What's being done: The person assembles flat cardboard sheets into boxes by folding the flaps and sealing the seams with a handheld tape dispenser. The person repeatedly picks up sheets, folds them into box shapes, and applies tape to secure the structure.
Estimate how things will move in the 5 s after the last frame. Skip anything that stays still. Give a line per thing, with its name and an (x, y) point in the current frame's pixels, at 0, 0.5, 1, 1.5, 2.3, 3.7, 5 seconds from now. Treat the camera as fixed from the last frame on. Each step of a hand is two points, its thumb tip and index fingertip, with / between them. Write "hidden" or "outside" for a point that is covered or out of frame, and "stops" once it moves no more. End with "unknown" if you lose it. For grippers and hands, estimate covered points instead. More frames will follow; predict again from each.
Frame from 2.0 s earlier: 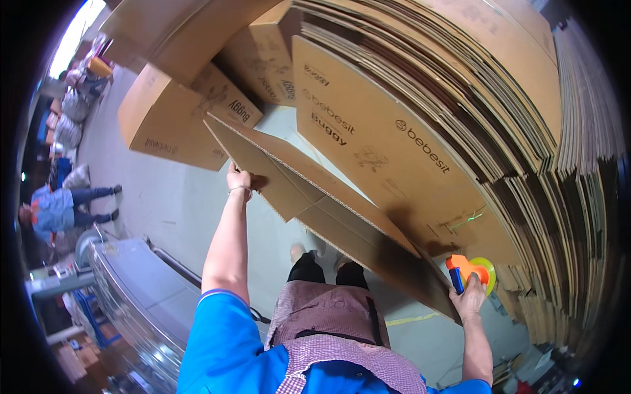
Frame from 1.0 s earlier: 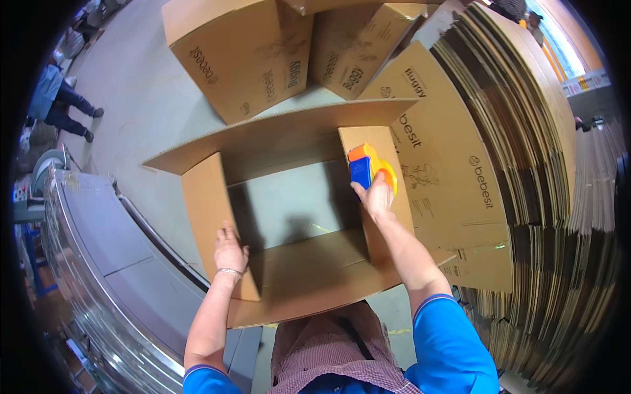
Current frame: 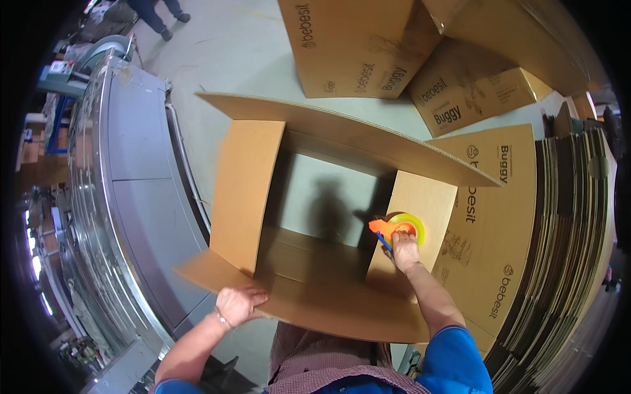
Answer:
brown cardboard box: (330, 217) (320, 193) (306, 185) (287, 212) (268, 206) (276, 197) (363, 222)
orange and blue tape dispenser: (396, 231) (280, 186) (394, 85) (338, 183) (296, 218) (256, 213) (450, 257)
left hand: (269, 318)/(265, 298) (281, 280)/(269, 264) (298, 213)/(287, 195) (291, 246)/(289, 237) (258, 199)/(268, 200) (223, 189)/(217, 185) (352, 229)/(349, 204)
right hand: (387, 250)/(396, 240) (275, 205)/(282, 192) (380, 108)/(408, 99) (335, 205)/(346, 193) (303, 227)/(306, 214) (249, 215)/(271, 209) (454, 266)/(457, 258)

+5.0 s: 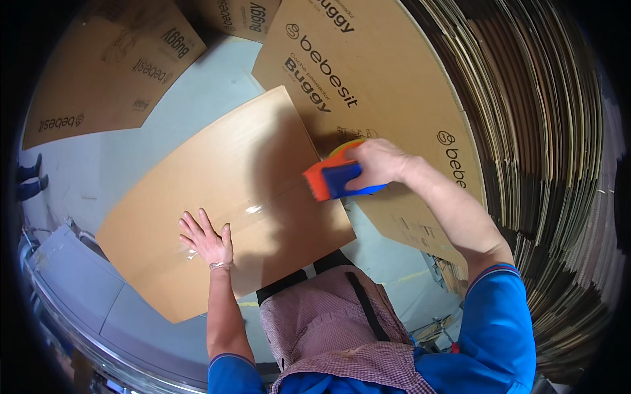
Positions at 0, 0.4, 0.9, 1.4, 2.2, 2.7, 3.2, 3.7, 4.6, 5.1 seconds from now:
brown cardboard box: (232, 207) (232, 207) (233, 199) (274, 200) (249, 213) (240, 206) (225, 209) (225, 209) (240, 211) (239, 220)
orange and blue tape dispenser: (342, 174) (399, 165) (392, 143) (387, 150) (318, 170) (348, 194) (347, 221) (323, 236) (319, 228) (365, 282)
left hand: (226, 223)/(200, 209) (214, 236)/(188, 222) (207, 233)/(180, 219) (313, 190)/(316, 130) (291, 179)/(288, 152) (311, 172)/(297, 175) (335, 200)/(334, 197) (209, 72)/(209, 77) (282, 176)/(286, 138) (277, 176)/(282, 136)
right hand: (354, 184)/(355, 167) (413, 175)/(416, 157) (406, 155)/(415, 145) (386, 168)/(387, 158) (307, 183)/(307, 179) (354, 210)/(362, 196) (355, 247)/(363, 220) (325, 254)/(333, 241) (319, 241)/(332, 233) (366, 292)/(373, 280)

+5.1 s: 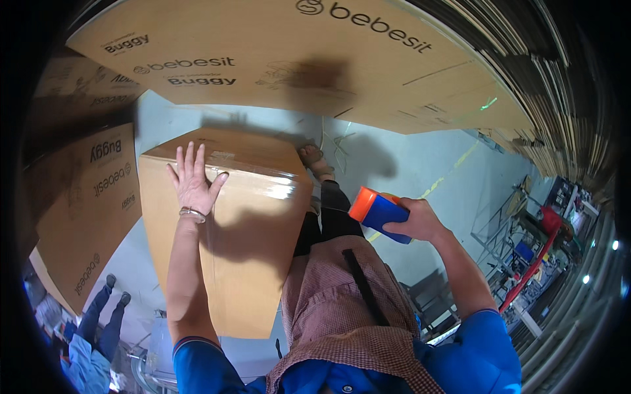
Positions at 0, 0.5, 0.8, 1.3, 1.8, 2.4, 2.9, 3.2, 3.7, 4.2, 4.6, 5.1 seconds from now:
brown cardboard box: (229, 231) (219, 221) (210, 224) (215, 236) (173, 212) (190, 166) (190, 166) (190, 166) (190, 166) (214, 161) (209, 163) (219, 179)
orange and blue tape dispenser: (381, 214) (326, 189) (327, 189) (320, 207) (184, 123) (183, 148) (219, 179) (250, 194) (330, 204) (326, 208) (320, 213) (368, 128)
left hand: (226, 175)/(201, 145) (313, 188)/(292, 177) (294, 180)/(283, 165) (170, 168)/(162, 157) (238, 305)/(246, 295) (180, 223)/(180, 212) (176, 227)/(177, 219) (212, 234)/(212, 233) (248, 304)/(249, 305) (268, 264)/(265, 266) (288, 231)/(255, 229) (297, 231)/(254, 229)
right hand: (384, 226)/(392, 206) (306, 200)/(320, 193) (312, 206)/(328, 196) (311, 210)/(326, 203) (176, 132)/(192, 120) (201, 154)/(188, 127) (254, 175)/(212, 155) (270, 198)/(252, 168) (341, 213)/(330, 183) (331, 220)/(328, 188) (324, 224)/(322, 195) (379, 139)/(372, 110)

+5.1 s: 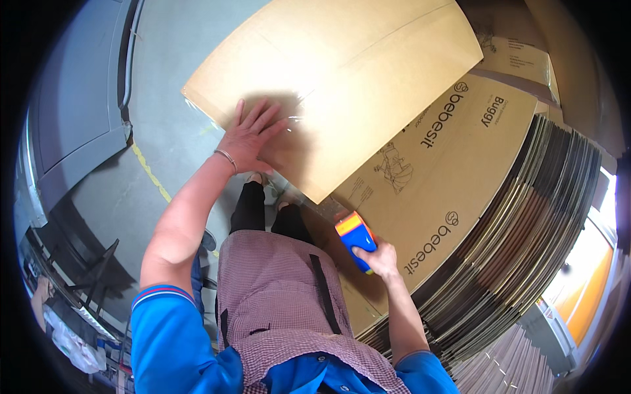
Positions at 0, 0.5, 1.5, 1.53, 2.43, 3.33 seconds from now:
brown cardboard box: (330, 89) (330, 96) (339, 61) (339, 61) (373, 64) (354, 20)
orange and blue tape dispenser: (357, 239) (320, 219) (362, 201) (360, 199) (360, 211) (482, 129)
left hand: (269, 170)/(285, 120) (275, 177)/(276, 142) (183, 107)/(176, 111) (177, 97)/(163, 104) (126, 99)/(156, 85) unknown
right hand: (355, 250)/(367, 242) (314, 209)/(327, 214) (354, 201)/(363, 203) (353, 198)/(363, 201) (354, 202)/(360, 211) (487, 127)/(477, 128)

